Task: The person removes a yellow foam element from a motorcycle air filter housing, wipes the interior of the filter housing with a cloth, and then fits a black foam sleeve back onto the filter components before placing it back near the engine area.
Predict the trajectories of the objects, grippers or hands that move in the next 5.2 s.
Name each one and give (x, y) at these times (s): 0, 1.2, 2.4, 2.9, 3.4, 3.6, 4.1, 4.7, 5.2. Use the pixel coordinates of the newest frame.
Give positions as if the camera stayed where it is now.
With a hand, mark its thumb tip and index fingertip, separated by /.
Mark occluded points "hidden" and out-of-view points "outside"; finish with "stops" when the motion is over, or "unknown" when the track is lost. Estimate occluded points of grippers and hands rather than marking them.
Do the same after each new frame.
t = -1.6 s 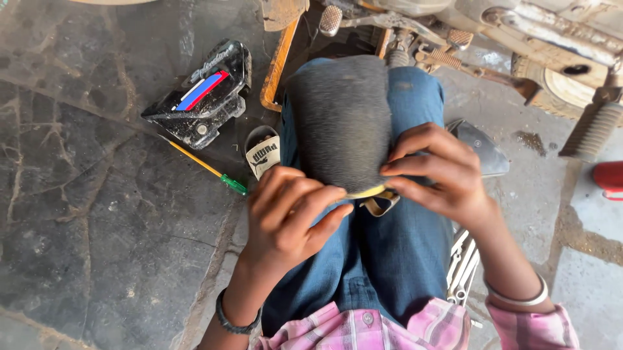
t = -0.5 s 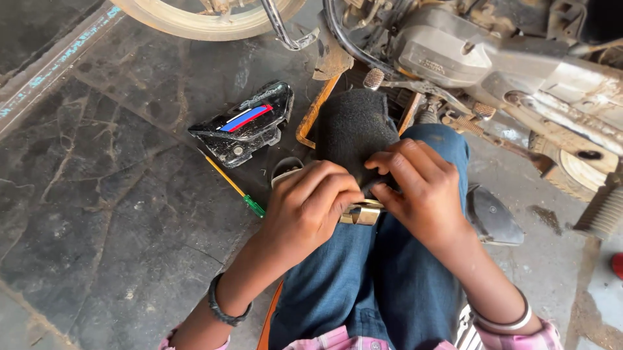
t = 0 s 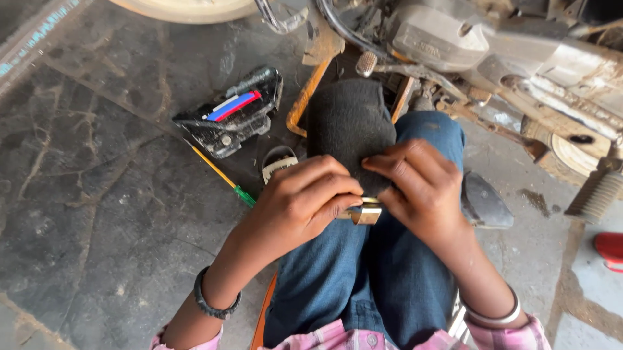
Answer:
air filter with black foam sleeve: (350, 141) (354, 151) (414, 184) (432, 158) (433, 161) (435, 154) (428, 152) (417, 131) (414, 152)
left hand: (357, 206)/(355, 195) (349, 181)/(341, 124) (398, 217)/(365, 136) (419, 203)/(392, 120) (417, 205)/(403, 117) (418, 198)/(411, 112) (414, 203)/(393, 107) (393, 179)/(387, 90) (418, 186)/(430, 86)
right hand: (384, 184)/(373, 161) (362, 208)/(371, 203) (422, 226)/(444, 226) (435, 220)/(460, 196) (438, 225)/(456, 207) (438, 218)/(463, 190) (437, 231)/(444, 200) (423, 199)/(439, 193) (389, 203)/(390, 183)

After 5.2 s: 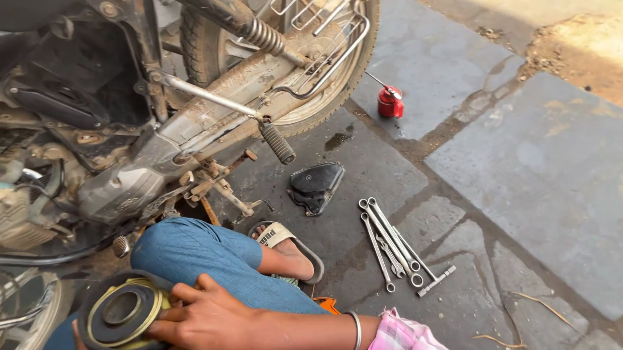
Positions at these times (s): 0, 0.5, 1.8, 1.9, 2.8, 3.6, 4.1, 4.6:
air filter with black foam sleeve: (125, 311) (127, 325) outside outside (122, 341) (127, 344) outside outside
left hand: (157, 321)/(44, 300) (159, 328)/(36, 325) outside outside outside outside outside outside
right hand: (175, 341)/(155, 333) outside/(155, 342) outside outside outside outside outside outside

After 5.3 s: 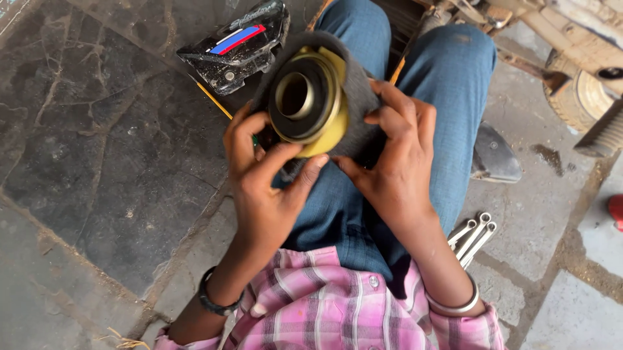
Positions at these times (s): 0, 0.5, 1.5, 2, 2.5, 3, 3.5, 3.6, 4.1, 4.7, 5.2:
air filter with black foam sleeve: (316, 102) (329, 116) (383, 164) (383, 157) (375, 156) (360, 161) (363, 167) (360, 173) (383, 180) (388, 211) (392, 215)
left hand: (329, 161)/(310, 142) (331, 169)/(322, 164) (383, 209)/(365, 199) (379, 200)/(375, 191) (364, 193)/(356, 193) (386, 197)/(362, 182) (354, 242)/(325, 153) (307, 221)/(288, 112) (323, 182)/(357, 133) (363, 239)/(371, 200) (364, 229)/(371, 206)
right hand: (336, 150)/(377, 112) (354, 189)/(375, 150) (418, 204)/(435, 191) (419, 199)/(422, 186) (411, 186)/(425, 182) (393, 186)/(405, 182) (410, 203)/(456, 166) (408, 203)/(463, 145) (416, 222)/(439, 143) (379, 282)/(432, 197) (457, 265)/(438, 236)

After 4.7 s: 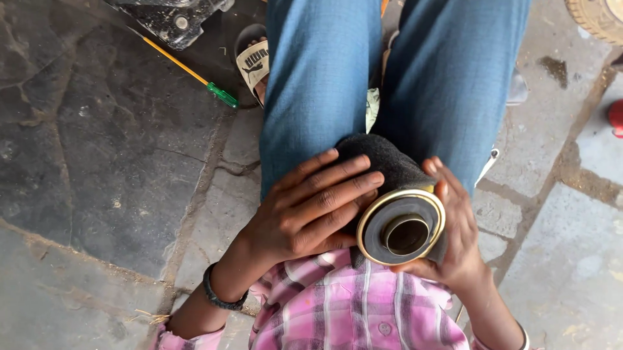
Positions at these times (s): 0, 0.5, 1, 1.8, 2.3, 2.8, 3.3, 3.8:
air filter with black foam sleeve: (391, 202) (395, 201) (385, 171) (402, 123) outside outside outside outside
left hand: (367, 240)/(371, 197) (367, 229)/(373, 204) (354, 221)/(347, 143) (383, 107)/(368, 42) outside outside outside outside
right hand: (387, 273)/(441, 182) (466, 243)/(443, 214) (398, 197)/(424, 195) (409, 227)/(427, 134) outside unknown

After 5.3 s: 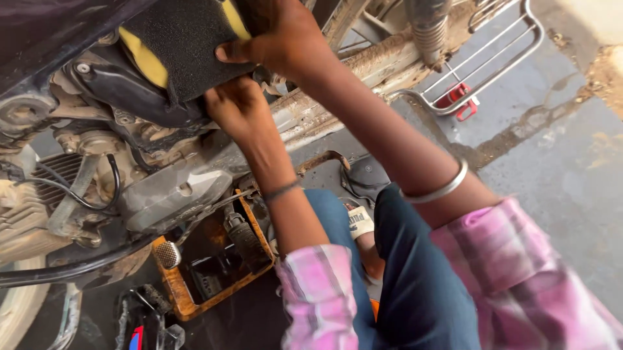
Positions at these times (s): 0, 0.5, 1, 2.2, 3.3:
air filter with black foam sleeve: (185, 47) (191, 41) (189, 31) (166, 17) (161, 9)
left hand: (199, 72)/(205, 52) (186, 69)/(191, 43) (200, 76)/(205, 42) (199, 61)/(159, 58) (219, 49)/(166, 49)
right hand: (225, 54)/outside (221, 35)/(233, 14) (222, 19)/outside (219, 34)/outside (196, 39)/outside

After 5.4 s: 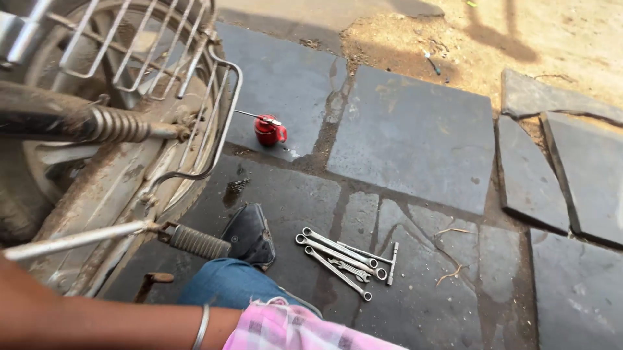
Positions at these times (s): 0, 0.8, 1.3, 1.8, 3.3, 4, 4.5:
light green cloth: hidden outside outside outside (346, 280) (265, 236) (333, 241)
black plastic filter cover: (249, 236) (249, 236) (249, 236) (249, 236) (249, 236) (267, 256) (314, 252)
left hand: (80, 218)/(38, 202) outside unknown
right hand: outside outside outside (356, 185)/(337, 181) (353, 276)/(352, 264) (262, 232)/(263, 214) (336, 236)/(340, 224)

